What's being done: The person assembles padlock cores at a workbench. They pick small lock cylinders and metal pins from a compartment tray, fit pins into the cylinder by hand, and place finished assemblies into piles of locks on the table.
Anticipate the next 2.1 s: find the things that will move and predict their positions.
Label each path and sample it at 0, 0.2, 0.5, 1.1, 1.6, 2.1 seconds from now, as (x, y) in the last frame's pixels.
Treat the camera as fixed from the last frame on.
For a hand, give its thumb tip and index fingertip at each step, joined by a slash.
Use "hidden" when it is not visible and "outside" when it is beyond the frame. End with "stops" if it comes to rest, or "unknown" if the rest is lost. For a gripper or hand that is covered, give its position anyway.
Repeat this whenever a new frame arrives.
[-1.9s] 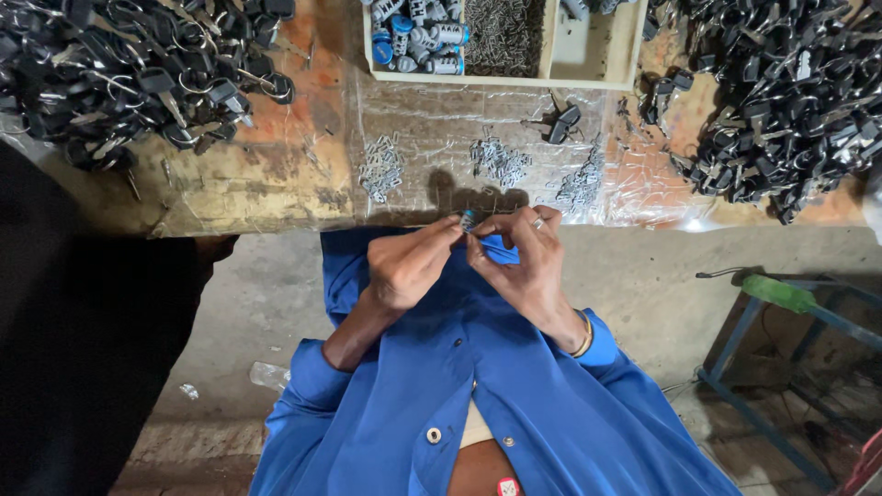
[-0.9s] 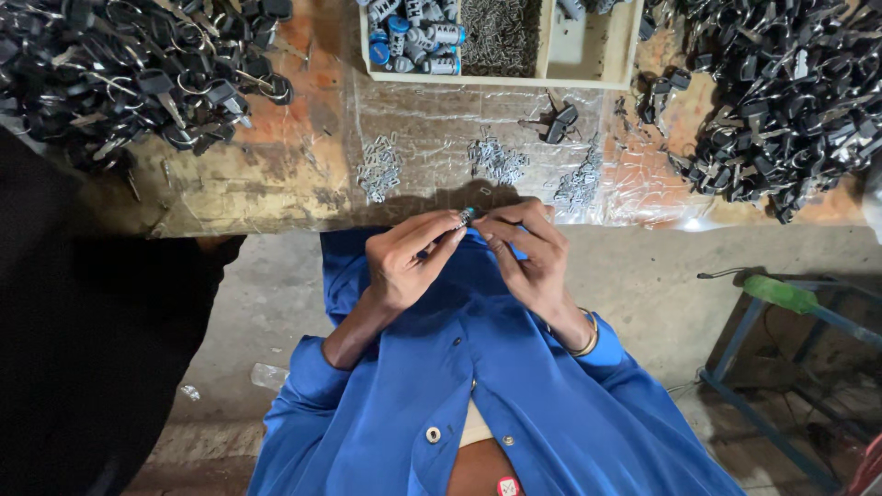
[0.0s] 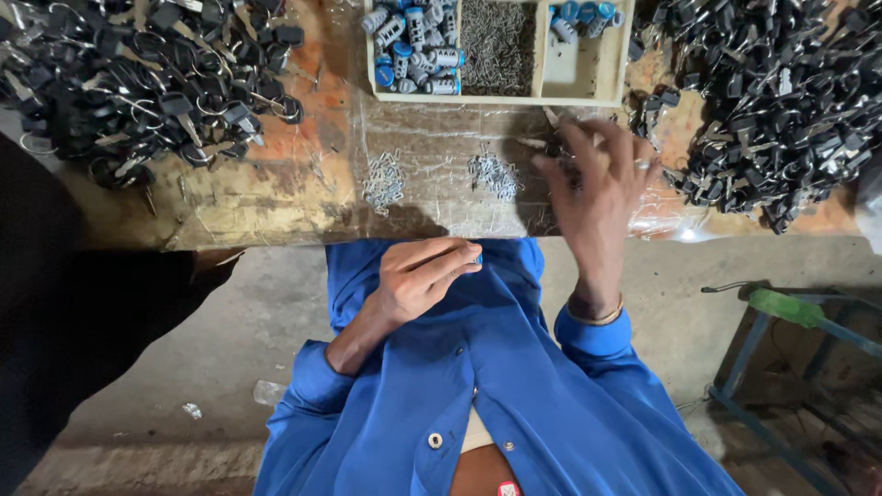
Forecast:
blue-capped lock cylinder: (475, 258) (468, 249) (464, 237) (518, 299) hidden hidden
pair of black-headed keys: (562, 143) (578, 175) (523, 229) (538, 267) hidden hidden
left hand: (476, 267)/(474, 249) (465, 256)/(463, 238) (456, 239)/(460, 223) (486, 270)/(478, 247) (489, 275)/(482, 243) (512, 168)/(515, 140)
right hand: (533, 174)/(554, 143) (558, 184)/(582, 167) (517, 237)/(520, 217) (543, 286)/(539, 277) (689, 134)/(713, 107) (676, 151)/(688, 140)

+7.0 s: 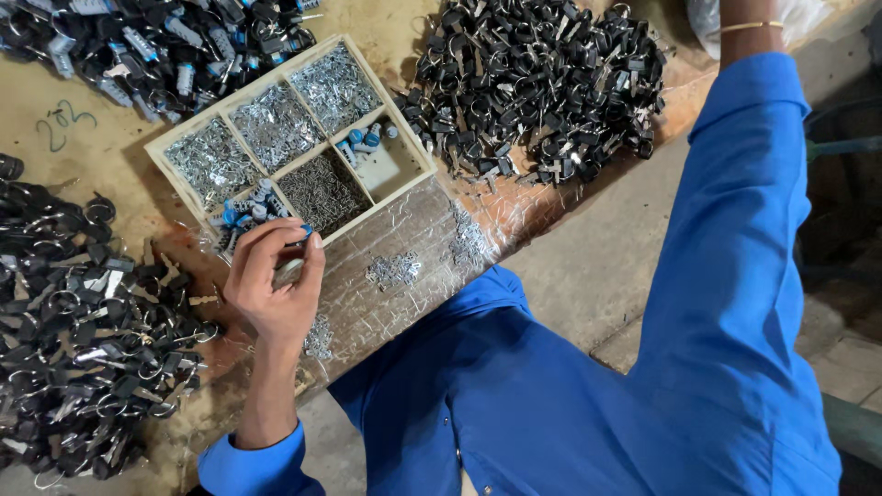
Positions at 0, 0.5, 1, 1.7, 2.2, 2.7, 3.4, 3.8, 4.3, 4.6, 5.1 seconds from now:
blue-capped lock cylinder: (302, 233) (308, 234) (309, 233) (307, 235) (299, 228) (303, 225) (311, 214) (312, 212) stops
heap of black-headed keys: (540, 85) (531, 87) (523, 83) (507, 83) (494, 65) stops
left hand: (315, 235)/(299, 230) (319, 238)/(304, 232) (320, 236)/(305, 229) (317, 238)/(301, 233) (308, 235)/(288, 221) (311, 232)/(294, 218) (315, 226)/(298, 211) (314, 222)/(297, 208) stops

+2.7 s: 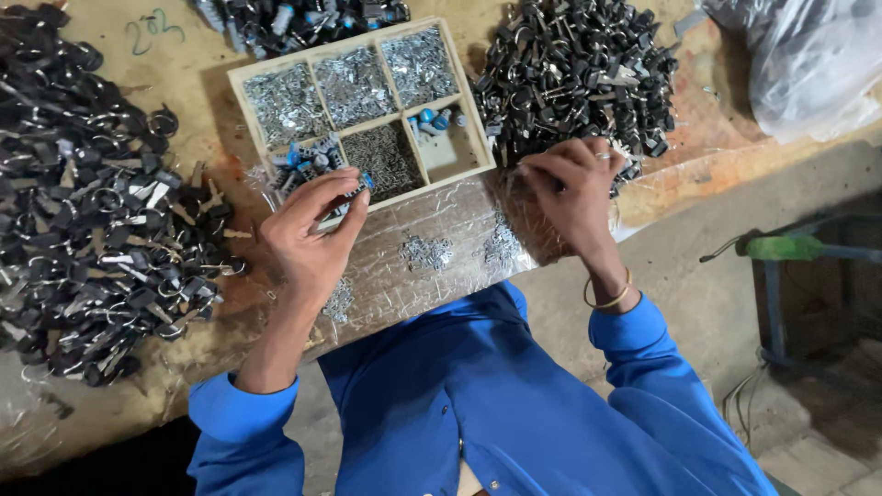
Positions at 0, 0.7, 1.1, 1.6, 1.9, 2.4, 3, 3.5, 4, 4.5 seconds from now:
blue-capped lock cylinder: (358, 186) (369, 178) (370, 176) (364, 167) (366, 167) (363, 172) (366, 177) (370, 168) (370, 175) (371, 180)
left hand: (363, 196)/(353, 177) (369, 190)/(358, 171) (369, 187)/(358, 168) (363, 179)/(353, 159) (365, 181)/(355, 163) (366, 184)/(354, 165) (371, 187)/(358, 165) (368, 183)/(357, 164) (373, 186)/(360, 164) (377, 186)/(365, 166)
right hand: (526, 171)/(531, 160) (558, 145)/(577, 162) (476, 200)/(489, 189) (404, 177)/(402, 162) (392, 163)/(385, 150) (379, 167)/(370, 163) (380, 171)/(366, 160) (391, 159)/(393, 149) (379, 166)/(375, 155) (385, 170)/(374, 161)

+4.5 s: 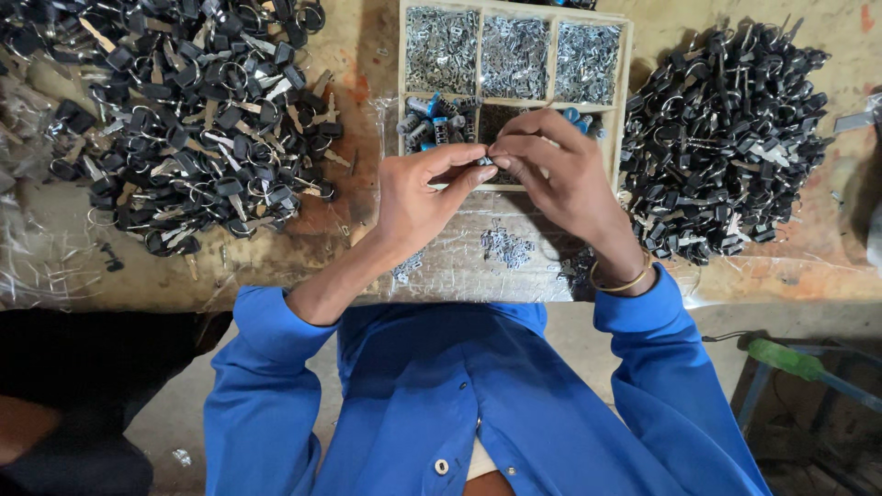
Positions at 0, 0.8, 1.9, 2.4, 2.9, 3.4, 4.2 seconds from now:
blue-capped lock cylinder: (484, 161) (484, 161) (488, 158) (488, 163) (499, 153) stops
right hand: (505, 158)/(501, 146) (506, 161)/(500, 147) (503, 159)/(506, 144) (506, 165)/(501, 151) (526, 130)/(537, 125) (524, 140)/(526, 128) (526, 148)/(531, 131)

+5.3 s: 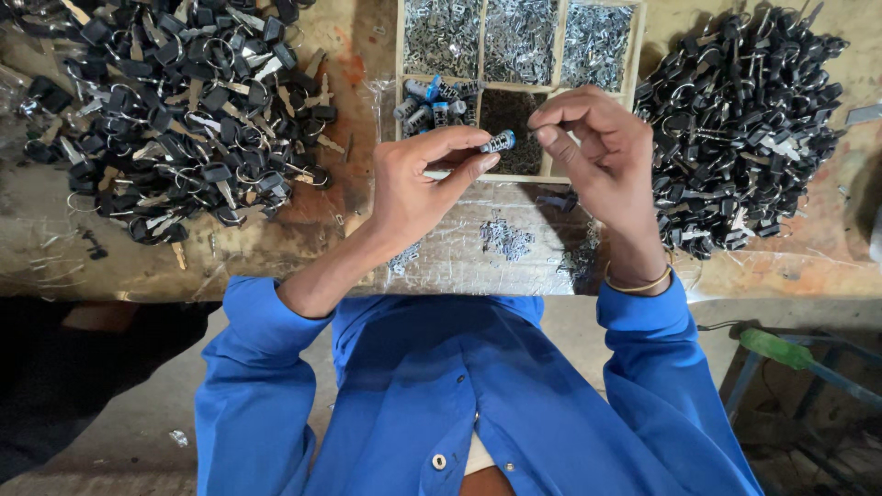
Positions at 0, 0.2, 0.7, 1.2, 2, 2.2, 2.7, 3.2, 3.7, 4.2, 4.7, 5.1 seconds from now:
right hand: (541, 133)/(542, 122) (528, 141)/(527, 131) (510, 150)/(508, 141) (537, 140)/(537, 129) (538, 124)/(543, 115) (528, 124)/(537, 114) (509, 147)/(507, 135) (505, 148)/(500, 139) (498, 156)/(500, 143) (512, 167)/(504, 148) stops

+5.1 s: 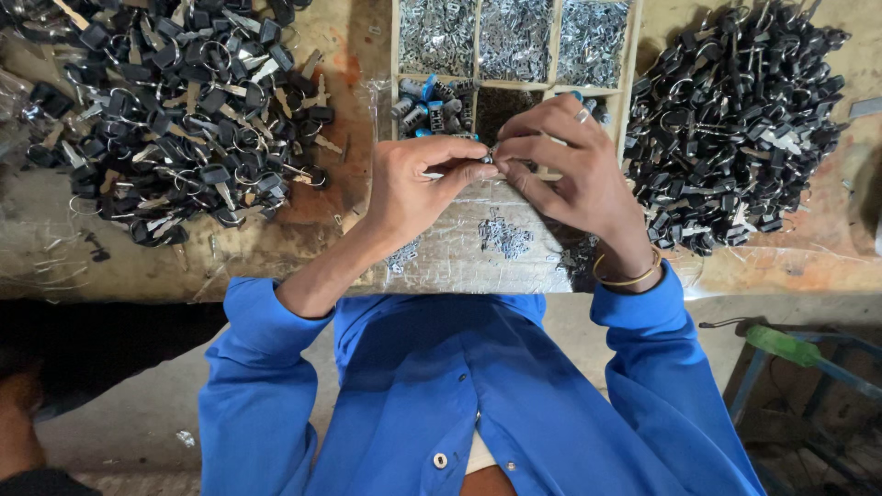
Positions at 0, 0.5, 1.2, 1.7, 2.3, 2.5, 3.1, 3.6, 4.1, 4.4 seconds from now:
blue-capped lock cylinder: (488, 158) (491, 162) (492, 153) (497, 148) (494, 147) (493, 148) (496, 148) (497, 146) (498, 147) (475, 211)
pair of black-headed keys: (550, 200) (550, 200) (550, 200) (550, 200) (550, 200) (550, 200) (550, 200) (550, 200) (571, 200) (560, 209)
left hand: (486, 167)/(482, 149) (488, 172)/(484, 153) (482, 163)/(485, 143) (482, 161)/(483, 143) (483, 159)/(482, 141) (482, 160)/(483, 142) (482, 161)/(481, 145) (481, 158)/(480, 143) (483, 160)/(480, 145) (456, 227)/(452, 210)
right hand: (505, 168)/(504, 154) (507, 176)/(503, 161) (505, 150)/(505, 139) (518, 136)/(517, 120) (514, 146)/(522, 132) (511, 152)/(516, 134) (513, 144)/(509, 133) (550, 144)/(518, 111) (563, 221)/(565, 202) (497, 301)/(501, 271)

